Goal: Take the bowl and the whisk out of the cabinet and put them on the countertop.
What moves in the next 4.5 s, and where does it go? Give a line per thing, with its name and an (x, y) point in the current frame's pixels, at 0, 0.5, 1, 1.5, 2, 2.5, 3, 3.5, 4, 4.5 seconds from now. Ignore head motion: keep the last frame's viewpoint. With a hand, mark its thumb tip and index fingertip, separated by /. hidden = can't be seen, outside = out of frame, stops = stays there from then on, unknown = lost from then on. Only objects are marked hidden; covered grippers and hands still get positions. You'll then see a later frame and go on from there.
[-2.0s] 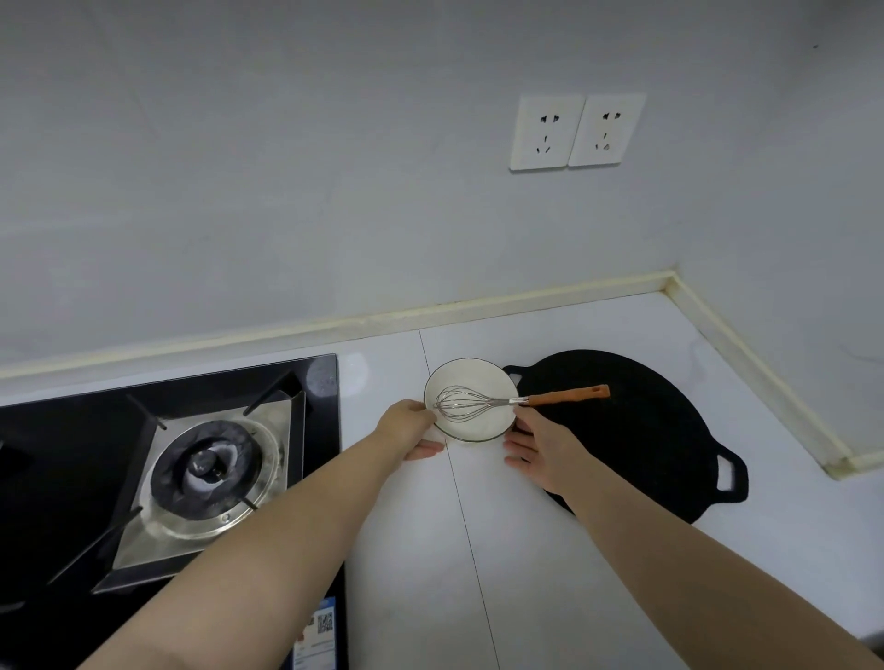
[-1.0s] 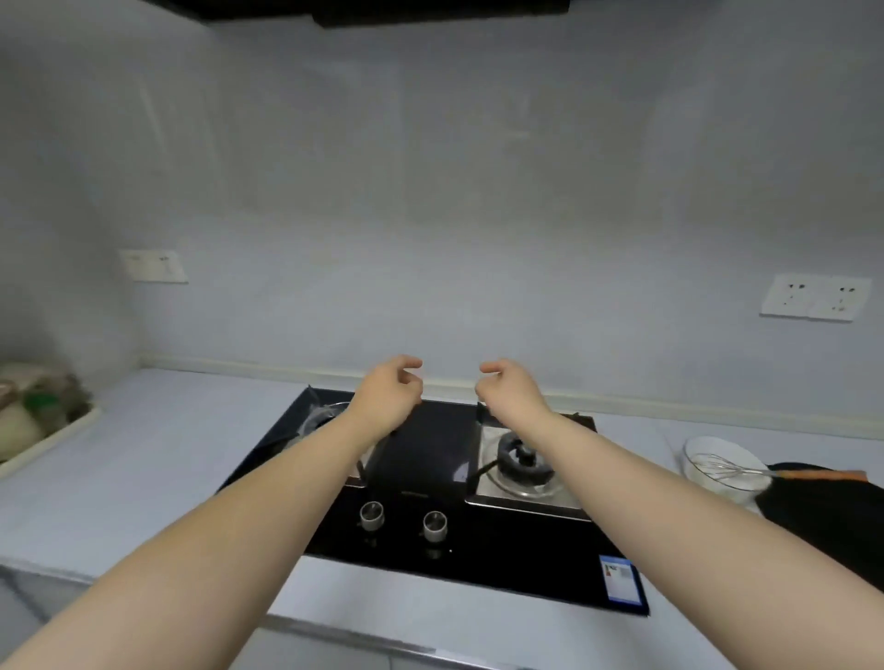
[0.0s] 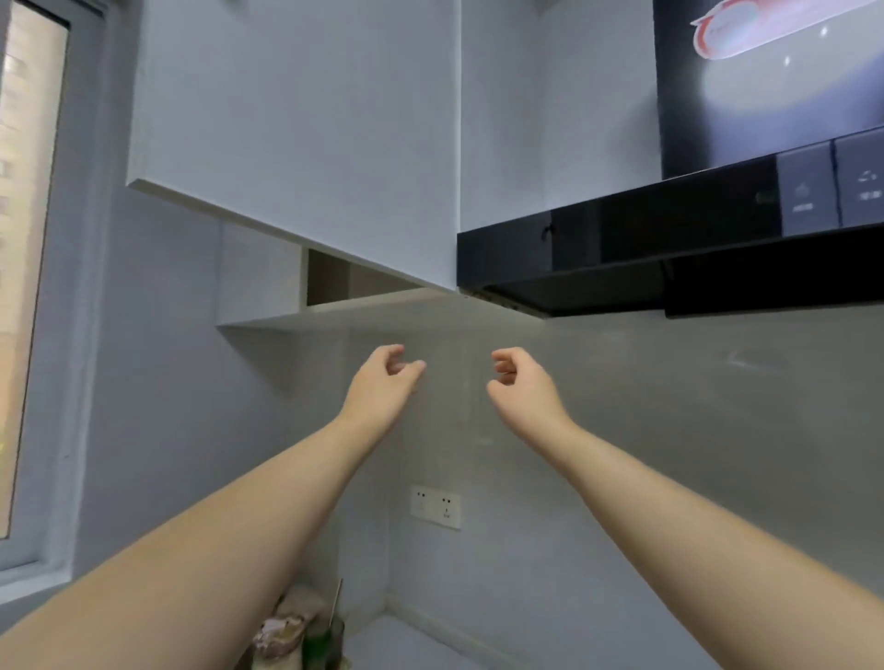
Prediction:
white cabinet door with black knob: (304, 117) (148, 125) (89, 121) (95, 158) (203, 207) (214, 215) (247, 224) (270, 229) stops
left hand: (422, 362)/(405, 345) (337, 230)/(335, 254) (304, 237)/(305, 258) (274, 265)/(275, 276) (300, 283)/(304, 295) (306, 267)/(292, 236) (331, 278)/(321, 248) (342, 281)/(332, 252) (344, 283)/(334, 252) (340, 344)/(344, 325)
right hand: (494, 381)/(491, 353) (388, 291)/(410, 237) (366, 258)/(371, 193) (360, 276)/(340, 213) (383, 305)/(373, 268) (332, 270)/(338, 238) (345, 276)/(354, 238) (358, 281)/(368, 246) (355, 278)/(363, 242) (365, 355)/(380, 348)

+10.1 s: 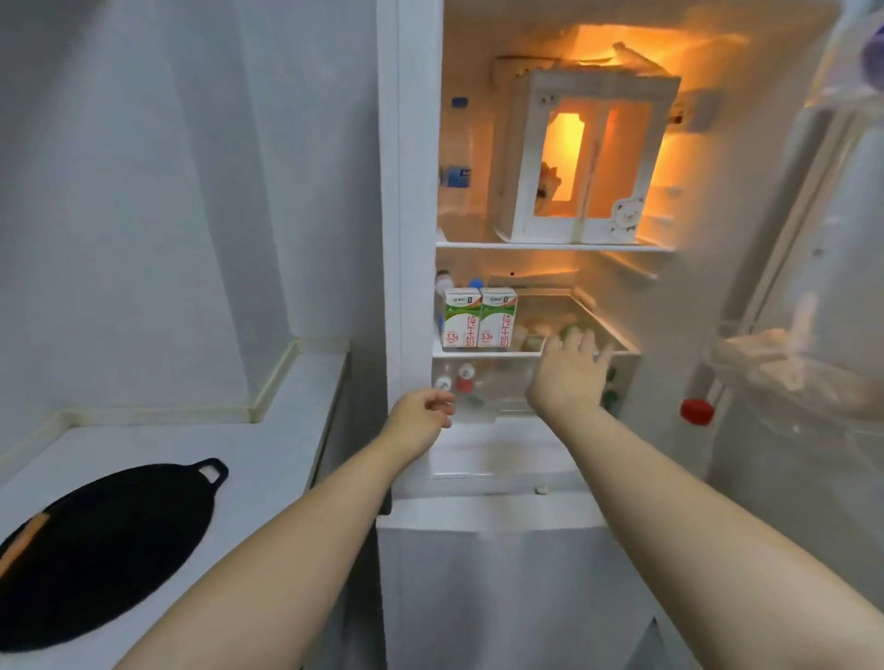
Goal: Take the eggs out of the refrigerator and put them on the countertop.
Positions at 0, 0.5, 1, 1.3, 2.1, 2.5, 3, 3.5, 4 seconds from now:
clear plastic egg bag: (787, 366) (787, 366) (787, 366) (787, 366) (779, 300) (752, 294) (712, 290) (698, 284) (701, 275)
left hand: (439, 421)/(453, 402) (582, 364)/(603, 360) (635, 322)/(656, 316) (718, 303)/(752, 294) (792, 321)/(782, 354) (791, 309)/(775, 336) (801, 344)/(798, 347) (784, 351)/(786, 344) (776, 346)/(755, 336)
right hand: (544, 374)/(556, 334) (691, 333)/(703, 318) (726, 327)/(727, 332) (795, 285)/(792, 299) outside (871, 371)/(830, 363) (815, 359)/(800, 361) (786, 347)/(786, 358) (838, 339)/(811, 332)

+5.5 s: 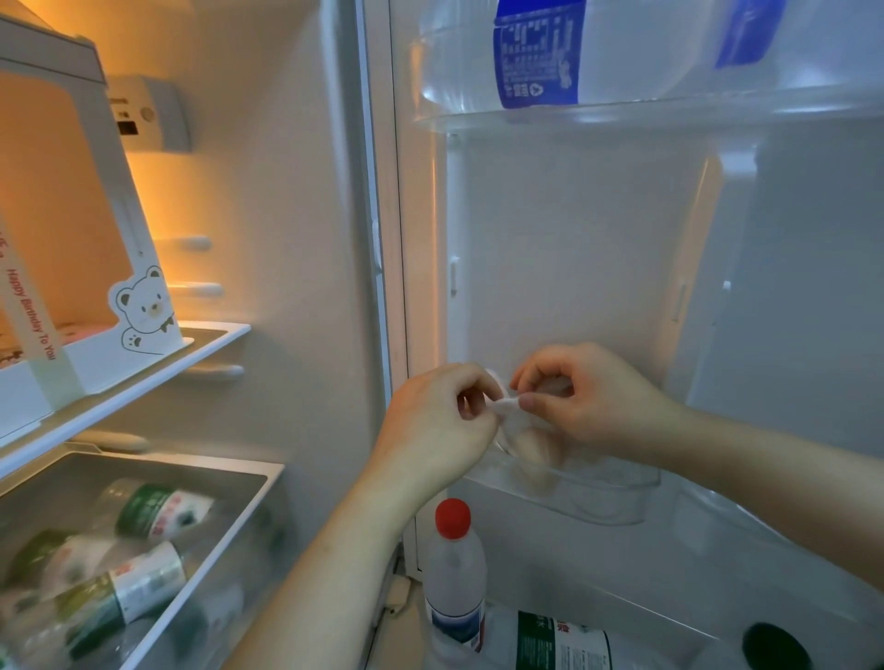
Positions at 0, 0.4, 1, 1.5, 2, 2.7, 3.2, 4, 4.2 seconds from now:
clear plastic egg bag: (532, 442) (528, 438) (524, 438) (522, 436) (517, 433) (508, 436) (515, 446) (522, 454) (522, 454)
left hand: (495, 403)/(507, 410) (492, 396)/(495, 411) (477, 391)/(482, 407) (477, 377)/(471, 396) (447, 347)/(452, 370) (408, 361)/(416, 357) (425, 369)/(426, 339) (478, 394)/(427, 436) (485, 407)/(440, 435)
right hand: (511, 396)/(518, 400) (530, 376)/(527, 392) (525, 374)/(521, 387) (512, 377)/(514, 388) (533, 348)/(540, 363) (543, 367)/(532, 398) (552, 451)/(523, 442) (529, 456)/(508, 419) (528, 453)/(495, 427)

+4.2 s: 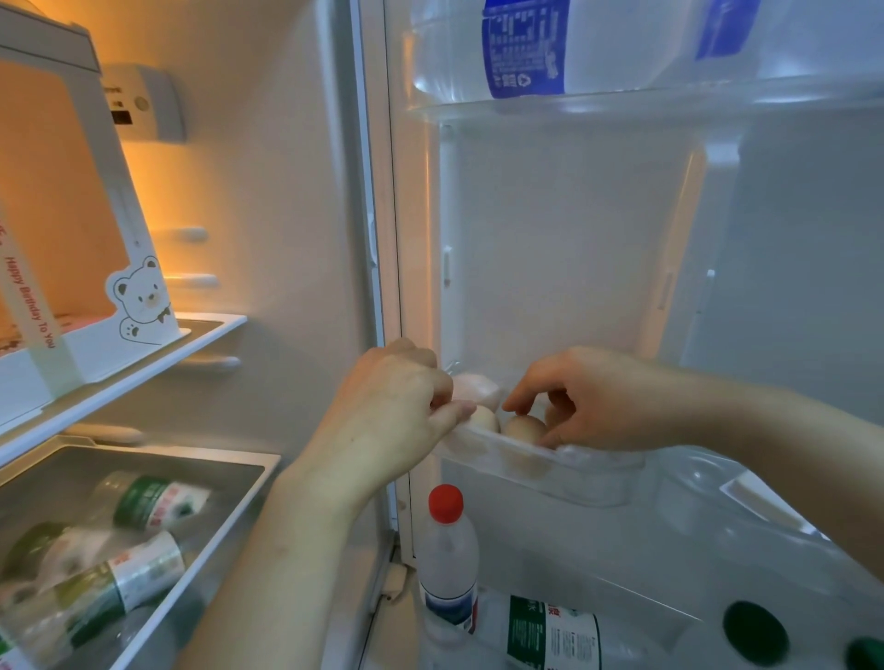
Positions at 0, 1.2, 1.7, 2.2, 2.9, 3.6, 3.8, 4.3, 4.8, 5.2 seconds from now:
pale cream egg: (477, 426) (486, 420) (489, 403) (419, 328) (168, 411) hidden hidden hidden hidden hidden
light brown egg: (525, 439) (529, 418) (532, 406) (495, 340) (300, 385) outside hidden hidden hidden hidden
left hand: (481, 393)/(437, 421) (492, 424)/(483, 406) (493, 410)/(500, 383) (411, 326)/(413, 298) (181, 386)/(159, 367) unknown
right hand: (522, 437)/(490, 412) (525, 416)/(506, 410) (527, 411)/(507, 400) (487, 346)/(491, 332) (291, 408)/(288, 348) unknown

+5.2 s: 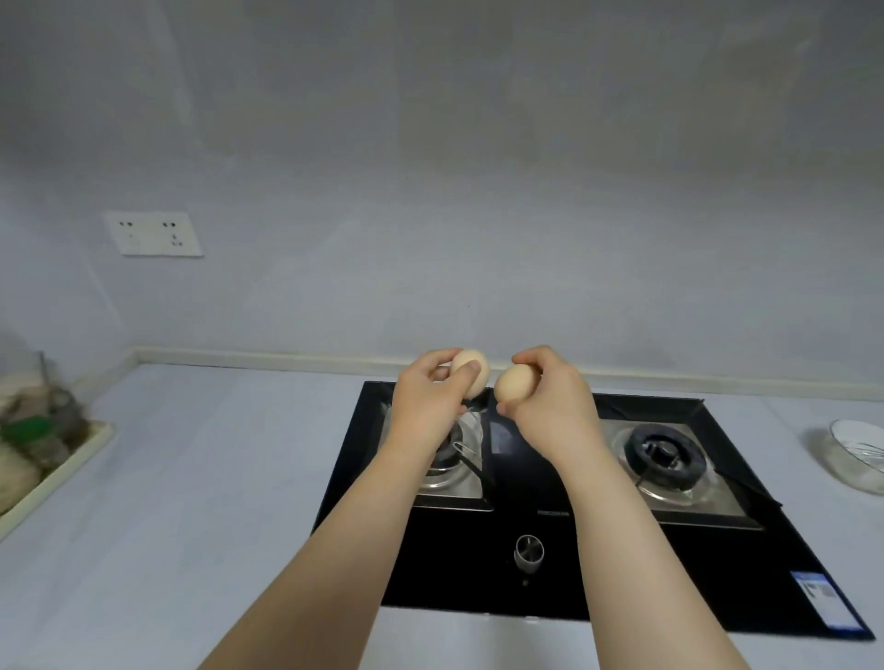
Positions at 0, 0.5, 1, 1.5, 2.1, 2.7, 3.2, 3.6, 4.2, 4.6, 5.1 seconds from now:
pale cream egg: (468, 373) (681, 355) (857, 416) (878, 484) outside outside stops
light brown egg: (517, 384) (728, 367) outside outside outside outside outside outside outside stops
left hand: (474, 359)/(469, 348) (681, 344)/(683, 342) (859, 403)/(855, 403) outside/(879, 479) outside outside outside outside/(875, 479) outside outside outside
right hand: (499, 402)/(510, 357) (695, 373)/(718, 352) outside outside outside outside outside outside outside outside outside

